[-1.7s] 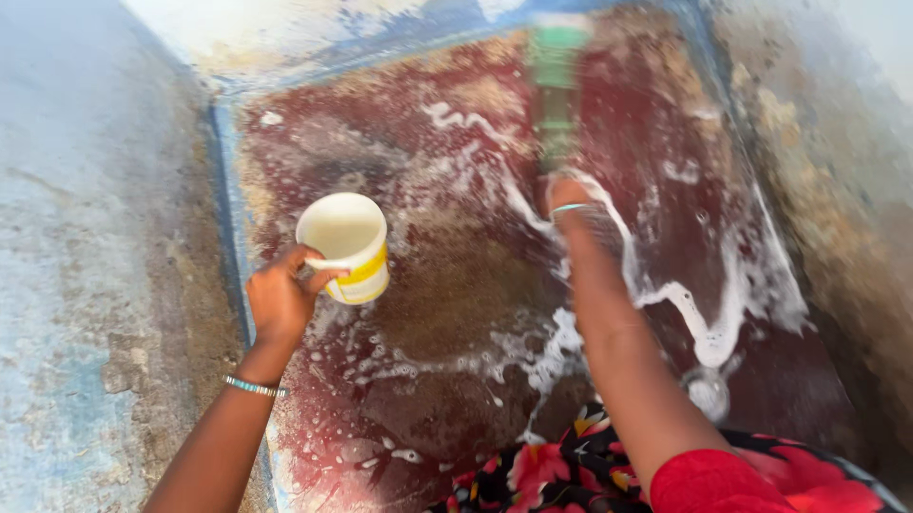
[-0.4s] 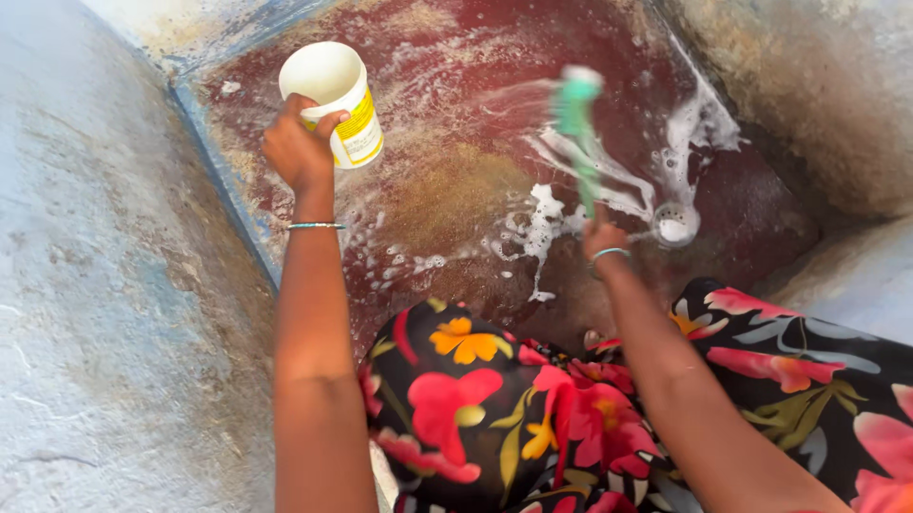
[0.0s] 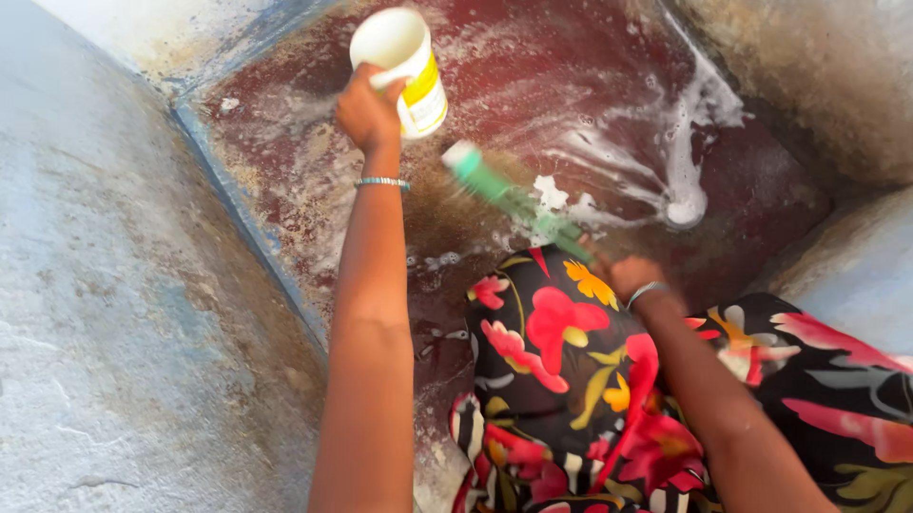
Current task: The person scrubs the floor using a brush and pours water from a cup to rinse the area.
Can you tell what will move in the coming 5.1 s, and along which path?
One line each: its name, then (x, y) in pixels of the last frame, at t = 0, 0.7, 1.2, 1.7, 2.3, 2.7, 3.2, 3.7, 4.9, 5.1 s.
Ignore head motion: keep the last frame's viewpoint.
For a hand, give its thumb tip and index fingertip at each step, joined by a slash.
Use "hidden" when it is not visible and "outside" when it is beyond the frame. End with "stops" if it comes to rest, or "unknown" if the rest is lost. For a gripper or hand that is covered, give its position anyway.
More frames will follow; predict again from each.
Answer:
white plastic cup with yellow label: (401, 73) (585, 64) (575, 82) (599, 90) (599, 106) (615, 127) (632, 149) (634, 145) (646, 207) (719, 137)
green long-handled scrub brush: (516, 204) (686, 151) (694, 165) (679, 154) (573, 187) (577, 156) (582, 114) (616, 91) (569, 104) (577, 95)
left hand: (404, 83)/(376, 78) (583, 76)/(553, 62) (575, 100)/(553, 79) (598, 109)/(573, 87) (600, 122)/(577, 106) (604, 159)/(584, 141) (603, 186)/(592, 160) (614, 159)/(601, 139) (551, 156)/(532, 161) (565, 175)/(553, 139)
right hand: (596, 261)/(595, 230) (662, 233)/(679, 211) (666, 243)/(678, 235) (643, 233)/(649, 235) (554, 204)/(560, 190) (533, 205)/(541, 175) (557, 170)/(543, 168) (580, 180)/(566, 171) (635, 182)/(640, 159) (706, 154)/(712, 125)

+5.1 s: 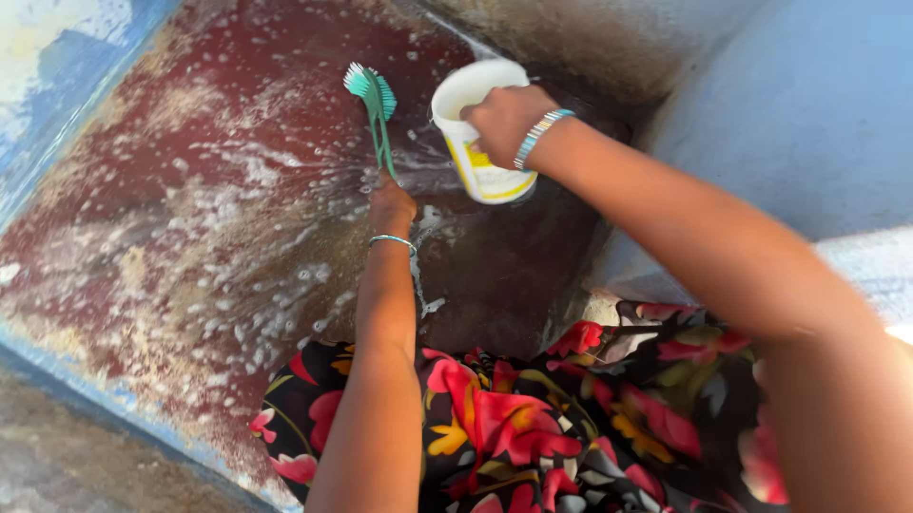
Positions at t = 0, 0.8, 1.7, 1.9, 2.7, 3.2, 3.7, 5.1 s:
white plastic cup with yellow label: (484, 133) (669, 97) (684, 113) (658, 103) (678, 115) (680, 126) (636, 122) (402, 108)
green long-handled scrub brush: (378, 121) (505, 132) (513, 133) (532, 147) (506, 153) (493, 247) (498, 157) (564, 167)
left hand: (404, 197)/(378, 168) (479, 201)/(476, 173) (478, 200)/(479, 174) (500, 215)/(506, 189) (463, 223)/(475, 194) (417, 263)/(445, 247) (471, 229)/(469, 200) (494, 216)/(490, 192)
right hand: (479, 152)/(474, 123) (664, 147)/(664, 132) (680, 122)/(687, 76) (668, 118)/(670, 64) (688, 86)/(710, 69) (673, 109)/(698, 90) (645, 120)/(657, 99) (398, 145)/(403, 129)

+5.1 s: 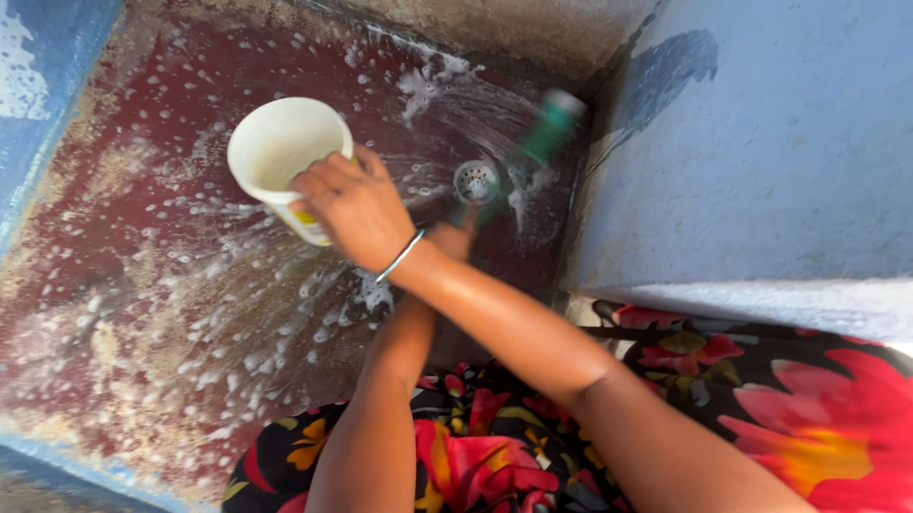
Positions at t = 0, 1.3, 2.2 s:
white plastic cup with yellow label: (295, 167) (367, 176) (307, 219)
green long-handled scrub brush: (522, 160) (391, 100) (536, 192)
left hand: (458, 226)/(451, 200) (441, 190)/(437, 166) (477, 264)/(489, 230)
right hand: (302, 207)/(303, 189) (360, 206)/(362, 190) (297, 243)/(297, 222)

